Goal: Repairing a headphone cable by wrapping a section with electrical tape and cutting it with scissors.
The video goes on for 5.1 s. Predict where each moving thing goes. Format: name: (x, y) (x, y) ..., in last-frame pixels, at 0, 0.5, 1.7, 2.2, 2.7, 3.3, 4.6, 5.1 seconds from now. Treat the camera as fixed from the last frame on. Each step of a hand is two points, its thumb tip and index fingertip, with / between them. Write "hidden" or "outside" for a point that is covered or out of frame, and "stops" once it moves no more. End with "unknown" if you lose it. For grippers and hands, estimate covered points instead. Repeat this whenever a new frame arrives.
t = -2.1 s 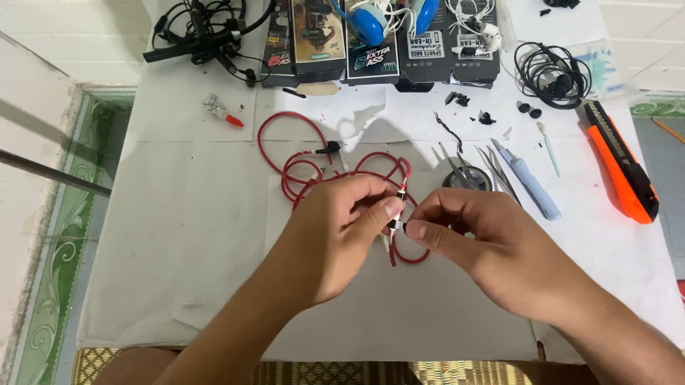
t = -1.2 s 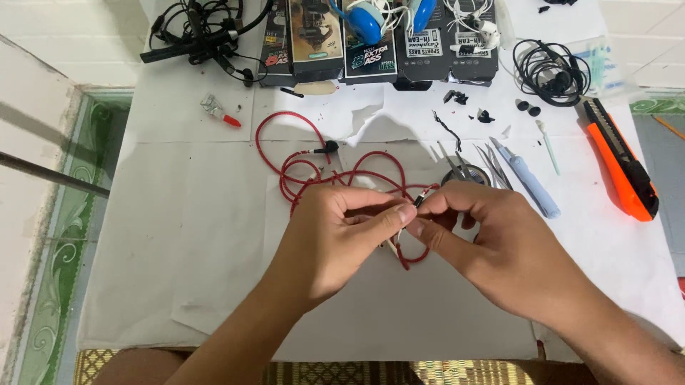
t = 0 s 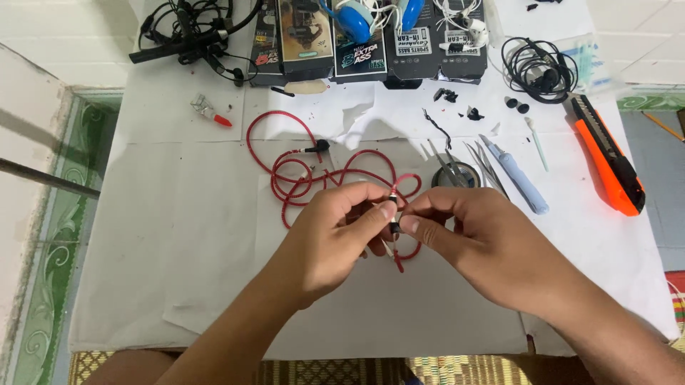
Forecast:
left hand: (389, 214)/(403, 215) (392, 204)/(397, 205) (385, 199)/(403, 205) (392, 205)/(409, 207) (407, 210)/(412, 208) (390, 197)/(406, 198) (391, 208)/(405, 210) (395, 221)/(394, 202)
right hand: (412, 228)/(398, 240) (412, 219)/(402, 227) (433, 212)/(418, 215) (428, 220)/(406, 216) (419, 209)/(414, 209) (421, 212)/(407, 215) (440, 205)/(426, 192) (432, 201)/(421, 195)

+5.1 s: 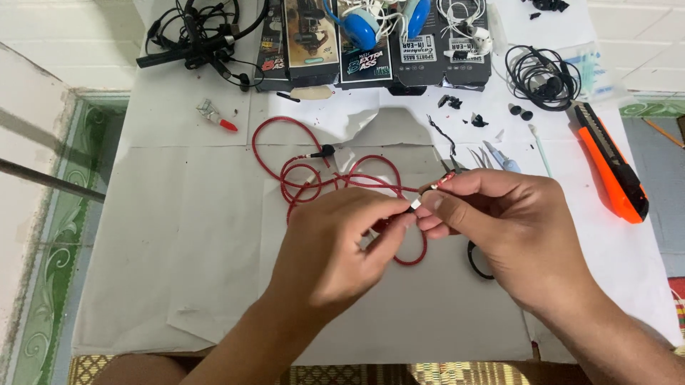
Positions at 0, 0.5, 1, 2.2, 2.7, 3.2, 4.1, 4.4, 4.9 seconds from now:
left hand: (402, 225)/(401, 206) (394, 213)/(402, 196) (397, 208)/(401, 198) (405, 212)/(402, 203) (401, 209)/(400, 195) (400, 209)/(403, 196) (355, 235)/(351, 227) (380, 223)/(382, 225) (395, 210)/(410, 200)
right hand: (438, 206)/(427, 200) (439, 226)/(436, 190) (438, 224)/(432, 194) (430, 226)/(425, 200) (426, 225)/(423, 194) (429, 220)/(428, 200) (447, 214)/(437, 209) (446, 212)/(439, 178) (422, 226)/(409, 207)

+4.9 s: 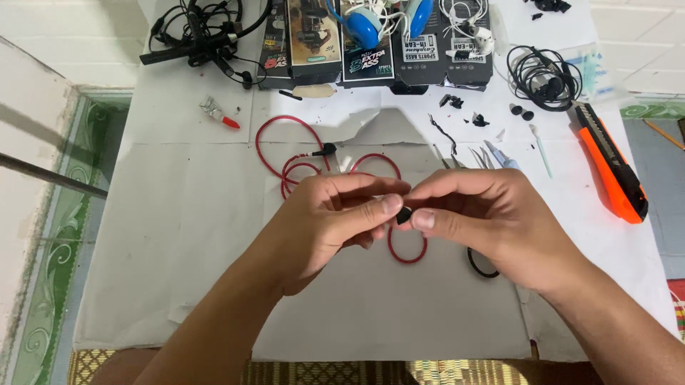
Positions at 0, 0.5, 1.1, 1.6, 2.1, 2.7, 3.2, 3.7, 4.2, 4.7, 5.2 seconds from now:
black-handled scissors: (475, 257) (475, 257) (475, 257) (475, 257) (475, 257) (475, 257) (475, 257) (475, 257) (475, 257) (475, 257) (492, 228)
left hand: (393, 207)/(409, 198) (385, 188)/(405, 189) (398, 211)/(402, 218) (402, 218)/(400, 221) (399, 219)/(398, 216) (388, 190)/(387, 186) (382, 185)/(383, 181) (400, 202)/(403, 193) (395, 195)/(398, 185) (380, 181)/(379, 187) (369, 218)/(366, 211)
right hand: (420, 224)/(408, 205) (431, 212)/(416, 181) (433, 199)/(416, 194) (439, 209)/(423, 191) (432, 209)/(409, 197) (414, 189)/(406, 171) (472, 159)/(466, 139) (428, 189)/(413, 176) (435, 176)/(415, 173) (479, 172)/(473, 155) (461, 208)/(469, 207)

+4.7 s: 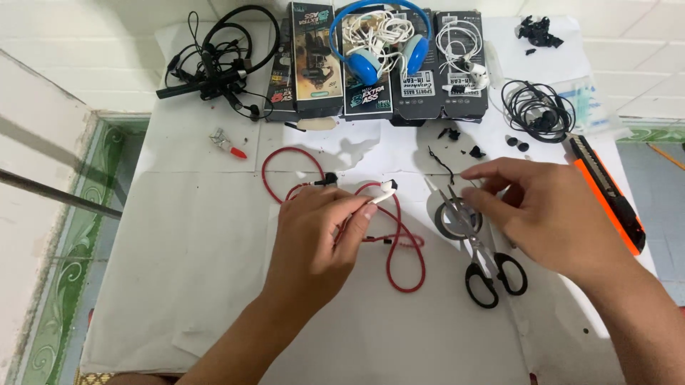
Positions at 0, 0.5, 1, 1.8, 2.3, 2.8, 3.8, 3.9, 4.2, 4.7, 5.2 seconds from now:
red earphone cable: (354, 194) (351, 202) (351, 201) (333, 205) stops
roll of black electrical tape: (458, 218) (458, 218) (458, 218) (427, 233) (385, 227) (389, 225) (389, 253) (389, 260) (387, 239) (364, 251) (366, 258)
black-handled scissors: (478, 248) (483, 256) (474, 280) (470, 281) (470, 281) (470, 281) (470, 281) (470, 281) hidden hidden hidden
left hand: (373, 209)/(373, 213) (366, 241)/(363, 233) (375, 243)/(368, 221) (418, 260)/(402, 184) (388, 225)/(407, 206) (383, 230)/(406, 232) (385, 249)/(391, 269) (381, 254)/(386, 283) (371, 201)/(406, 250) (356, 195)/(357, 255) (365, 207)/(352, 261)
right hand: (473, 198)/(468, 181) (456, 232)/(465, 232) (453, 261)/(450, 269) (448, 239)/(438, 247) (438, 240)/(415, 229) (412, 261)/(405, 207) (411, 292)/(390, 236) (417, 290)/(391, 245) (404, 276)/(412, 201) (408, 275)/(402, 241) (408, 284)/(402, 256)

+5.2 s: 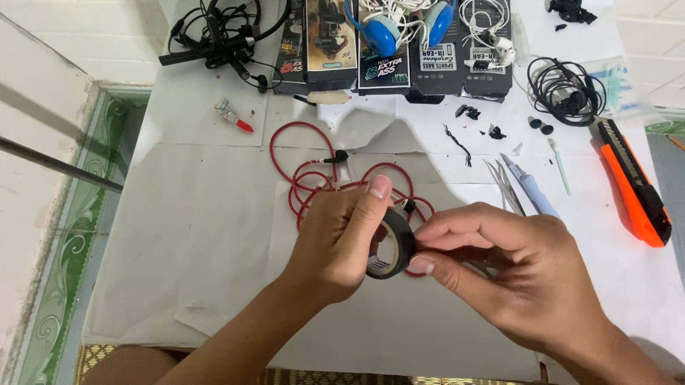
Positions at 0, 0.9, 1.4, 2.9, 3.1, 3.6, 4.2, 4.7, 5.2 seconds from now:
roll of black electrical tape: (387, 243) (385, 239) (390, 249) (399, 231) (397, 228) (386, 228) (401, 211) (384, 182) (410, 214)
left hand: (381, 190)/(366, 246) (378, 196)/(357, 243) (390, 206)/(360, 249) (384, 175)/(391, 238) (382, 170)/(386, 237) (381, 176)/(382, 234) (414, 257)/(412, 216) (406, 207)/(393, 208) (430, 235)/(392, 235)
right hand: (423, 273)/(418, 243) (425, 261)/(419, 235) (425, 263)/(421, 261) (436, 242)/(433, 245) (435, 247)/(433, 247) (413, 244)/(412, 218) (444, 207)/(440, 202) (455, 200)/(455, 199) (473, 211)/(469, 204)

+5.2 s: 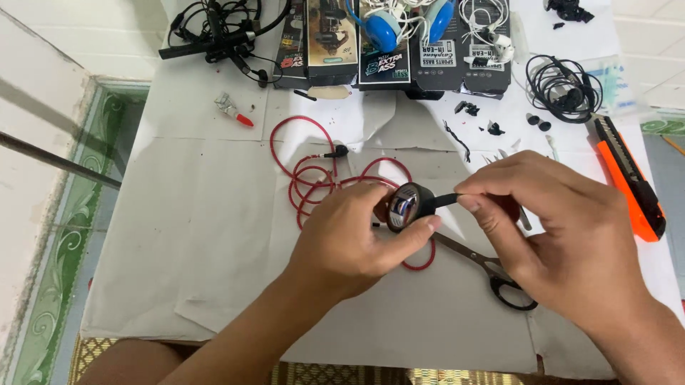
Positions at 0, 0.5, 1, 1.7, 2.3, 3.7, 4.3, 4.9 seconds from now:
roll of black electrical tape: (410, 207) (422, 224) (412, 232) (411, 233) (419, 230) (405, 231) stops
black-handled scissors: (481, 260) (481, 260) (481, 260) (481, 260) (517, 275) (439, 228) stops
left hand: (429, 228)/(392, 229) (446, 240)/(429, 212) (435, 236)/(430, 233) (430, 236)/(426, 228) (410, 235)/(427, 219) (409, 215)/(415, 209) (405, 214)/(419, 210) (406, 227)/(410, 204)
right hand: (472, 205)/(468, 198) (460, 226)/(453, 219) (459, 217)/(460, 224) (527, 283)/(537, 265) (557, 308)/(549, 299) (502, 270)/(485, 206) (497, 268)/(484, 213) (492, 263)/(489, 217)

